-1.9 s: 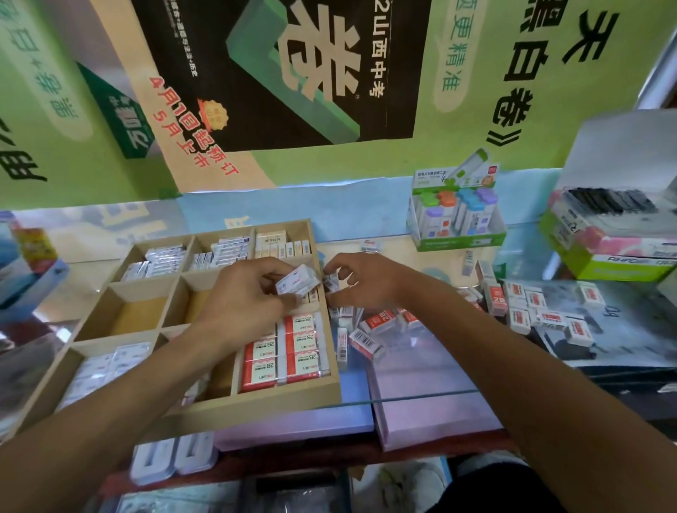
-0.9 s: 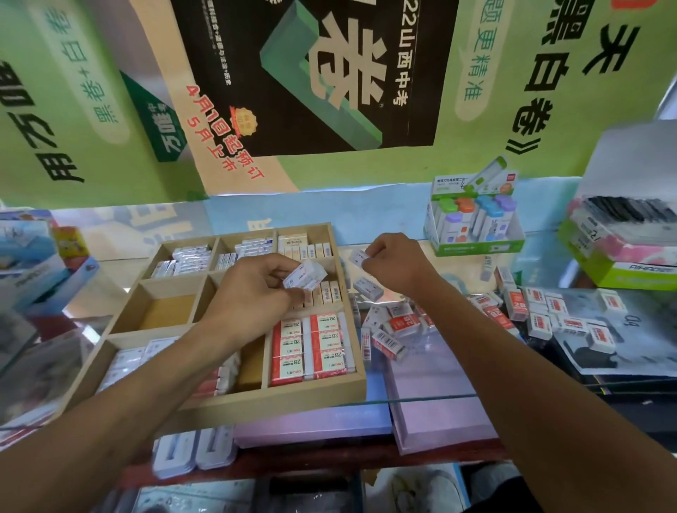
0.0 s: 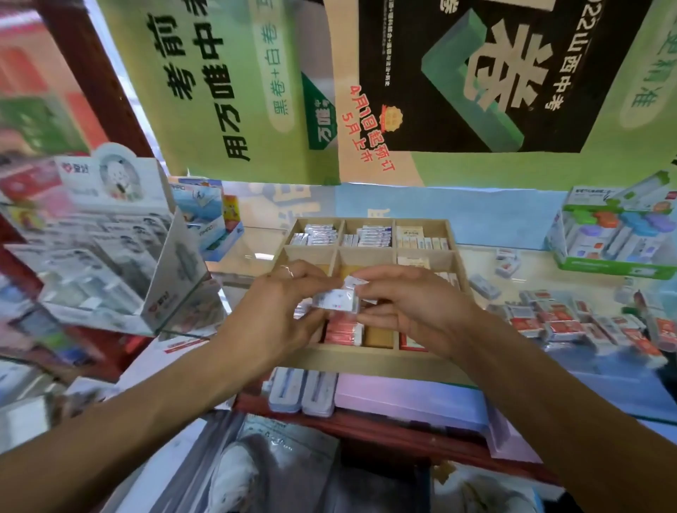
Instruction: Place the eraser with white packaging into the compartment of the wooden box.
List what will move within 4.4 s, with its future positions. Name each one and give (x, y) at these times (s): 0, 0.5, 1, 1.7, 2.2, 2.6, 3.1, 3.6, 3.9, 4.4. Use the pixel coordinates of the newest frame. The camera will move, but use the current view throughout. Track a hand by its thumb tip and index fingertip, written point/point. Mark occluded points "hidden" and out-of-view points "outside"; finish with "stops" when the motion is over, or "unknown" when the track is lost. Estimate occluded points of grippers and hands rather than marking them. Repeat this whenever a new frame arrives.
white-packaged eraser: (332, 300) (272, 297) (277, 300) hidden hidden hidden hidden hidden hidden hidden
white-packaged eraser: (355, 283) (350, 276) (343, 281) (332, 288) (336, 293) (323, 302) (278, 294) (300, 323) stops
white-packaged eraser: (345, 305) (335, 290) (328, 294) (284, 314) (270, 315) (272, 309) hidden hidden hidden hidden
left hand: (321, 314)/(340, 284) (269, 301)/(279, 287) (276, 297)/(283, 296) (276, 303)/(280, 298) (275, 319)/(289, 310) (268, 308)/(283, 294) (288, 302)/(289, 288) (293, 329)/(311, 317) (297, 330)/(319, 314) (294, 326)/(313, 308)
right hand: (354, 294)/(349, 279) (347, 290)/(341, 269) (339, 294)/(335, 274) (323, 297)/(323, 281) (329, 299)/(323, 284) (329, 309)/(327, 294) (334, 294)/(334, 286) (346, 298)/(342, 294) (344, 299)/(340, 298) (350, 298)/(344, 299)

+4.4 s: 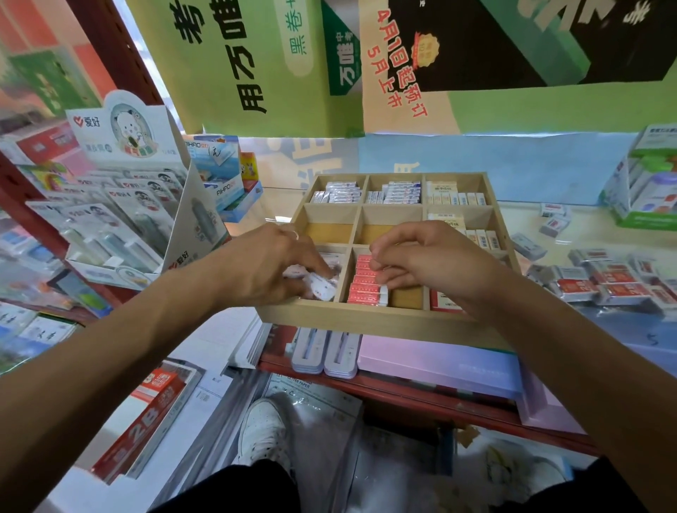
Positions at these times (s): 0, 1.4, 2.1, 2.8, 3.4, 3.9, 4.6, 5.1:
white-packaged eraser: (528, 246) (528, 246) (537, 246) (519, 220) (432, 241) (296, 260) (315, 281) (317, 284)
white-packaged eraser: hidden hidden (542, 277) (543, 276) (515, 242) (367, 248) (366, 261) (357, 259)
left hand: (315, 286)/(336, 268) (380, 255)/(401, 245) (539, 246)/(559, 235) (527, 228)/(553, 207) (439, 259)/(449, 228) (302, 266)/(301, 250) (313, 277)/(323, 275) (324, 278)/(311, 275)
right hand: (376, 256)/(369, 257) (427, 259)/(415, 251) (573, 291)/(560, 252) (560, 277)/(522, 257) (508, 254)/(504, 235) (358, 263)/(357, 242) (366, 271)/(353, 254) (352, 270)/(344, 250)

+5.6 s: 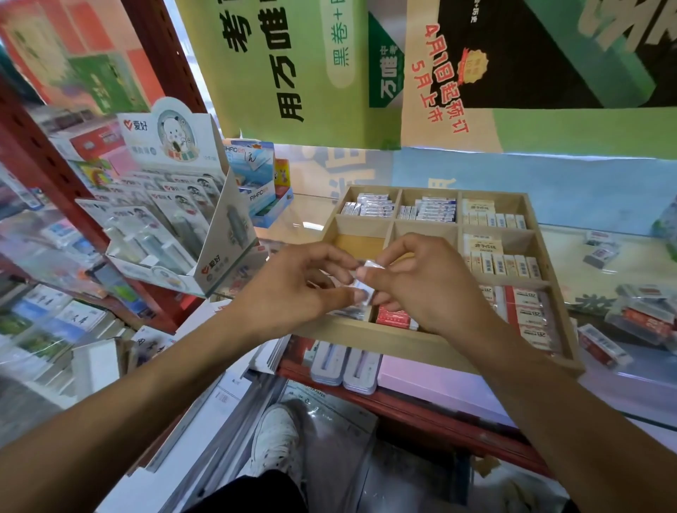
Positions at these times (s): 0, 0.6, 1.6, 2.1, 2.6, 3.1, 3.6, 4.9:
white-packaged eraser: (365, 281) (340, 304) (328, 296) (317, 295) (324, 295) hidden hidden hidden
white-packaged eraser: hidden hidden hidden hidden hidden hidden (560, 290) (534, 253)
white-packaged eraser: hidden hidden hidden hidden hidden hidden (603, 298) (567, 292)
left hand: (362, 294)/(359, 273) (324, 297)/(333, 295) (326, 285)/(329, 286) (318, 274)/(324, 276) (320, 291)/(327, 289) (403, 277)/(418, 279) (574, 256)/(570, 248) (530, 272)/(561, 235)
right hand: (354, 268)/(375, 266) (363, 278)/(358, 275) (366, 283)/(359, 283) (350, 293)/(342, 298) (349, 288)/(346, 295) (446, 278)/(440, 275) (662, 296)/(654, 289) (543, 293)/(543, 278)

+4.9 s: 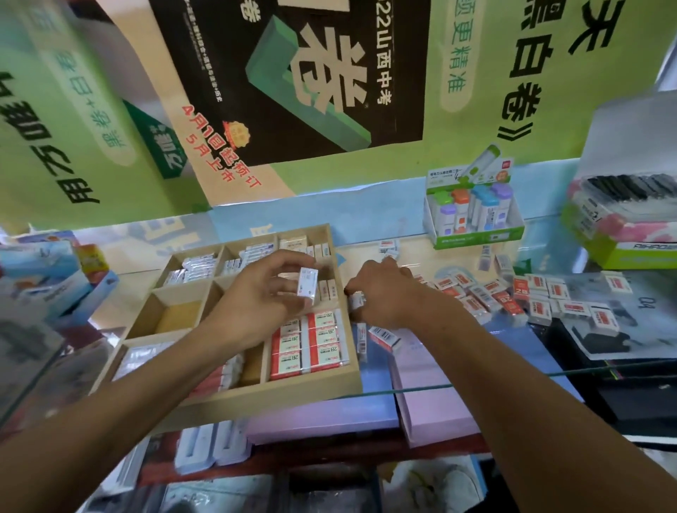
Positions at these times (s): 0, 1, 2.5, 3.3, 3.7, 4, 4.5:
white-packaged eraser: (308, 282) (111, 372) (124, 399) (131, 395) (151, 391) (148, 394) (134, 398)
white-packaged eraser: (357, 301) (181, 349) (144, 399) hidden hidden hidden hidden
left hand: (312, 299)/(318, 264) (129, 380)/(129, 358) (111, 393)/(140, 388) (130, 370)/(138, 376) (146, 378)/(146, 379) (134, 389)/(150, 379) (127, 391)/(114, 357)
right hand: (341, 309)/(346, 294) (175, 343)/(174, 323) (148, 381)/(159, 385) (166, 359)/(162, 364) (167, 363)/(164, 370) (167, 364)/(164, 370) (147, 375)/(127, 383)

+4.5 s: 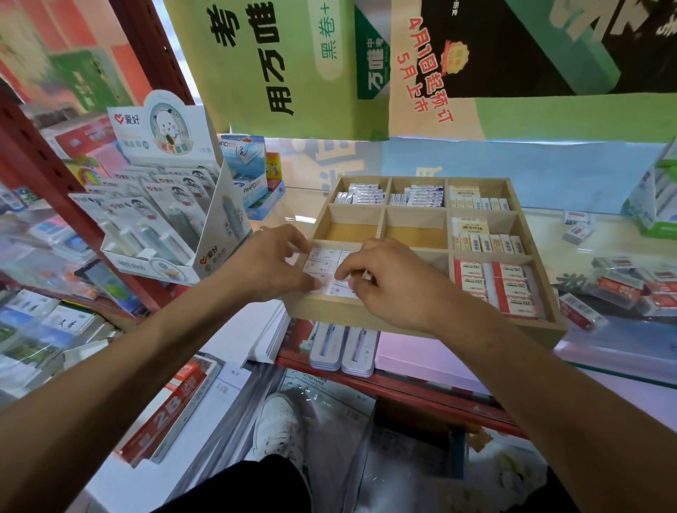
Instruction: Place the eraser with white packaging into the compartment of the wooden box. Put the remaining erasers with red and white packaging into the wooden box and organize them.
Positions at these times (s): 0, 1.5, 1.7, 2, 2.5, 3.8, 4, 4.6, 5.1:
left hand: (320, 280)/(312, 249) (313, 289)/(317, 273) (316, 286)/(310, 269) (325, 275)/(330, 258) (451, 292)/(470, 287) (590, 288)/(608, 287) (631, 296)/(632, 281) (585, 297)/(623, 300) (585, 319)/(580, 293)
right hand: (349, 271)/(329, 273) (332, 310)/(330, 297) (346, 314)/(339, 300) (360, 294)/(356, 281) (519, 281)/(508, 270) outside outside outside/(654, 288) (664, 332)/(644, 297)

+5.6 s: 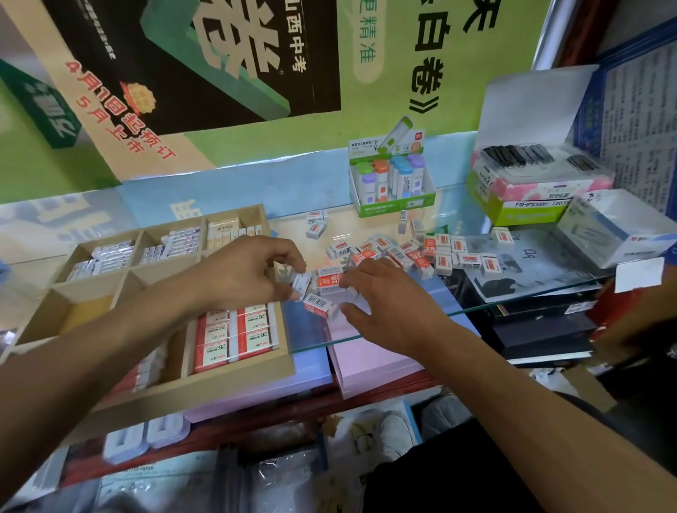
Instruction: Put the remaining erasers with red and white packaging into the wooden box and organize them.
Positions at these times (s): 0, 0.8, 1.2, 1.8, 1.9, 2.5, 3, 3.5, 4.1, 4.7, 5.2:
white-packaged eraser: (300, 286) (303, 281) (304, 279) (316, 258) (321, 262) (351, 269) (345, 267) (349, 264) (343, 255) (341, 256) (317, 259)
red and white eraser: hidden hidden hidden hidden hidden (423, 225) (423, 225) (423, 225) (413, 217) (399, 223) hidden
left hand: (300, 292)/(306, 270) (336, 287)/(338, 278) (310, 292)/(322, 275) (304, 269)/(327, 248) (309, 275)/(333, 253) (335, 275)/(364, 261) (333, 273)/(360, 256) (336, 273)/(361, 256) (330, 265)/(354, 247) (330, 266)/(353, 247) (307, 273)/(327, 244)
right hand: (343, 300)/(339, 278) (375, 294)/(358, 269) (374, 293)/(358, 268) (369, 298)/(352, 275) (371, 292)/(357, 268) (385, 296)/(406, 247) (378, 301)/(389, 255) (380, 298)/(389, 252) (408, 215)/(418, 215) (404, 220)/(406, 213) (376, 234)/(372, 234)

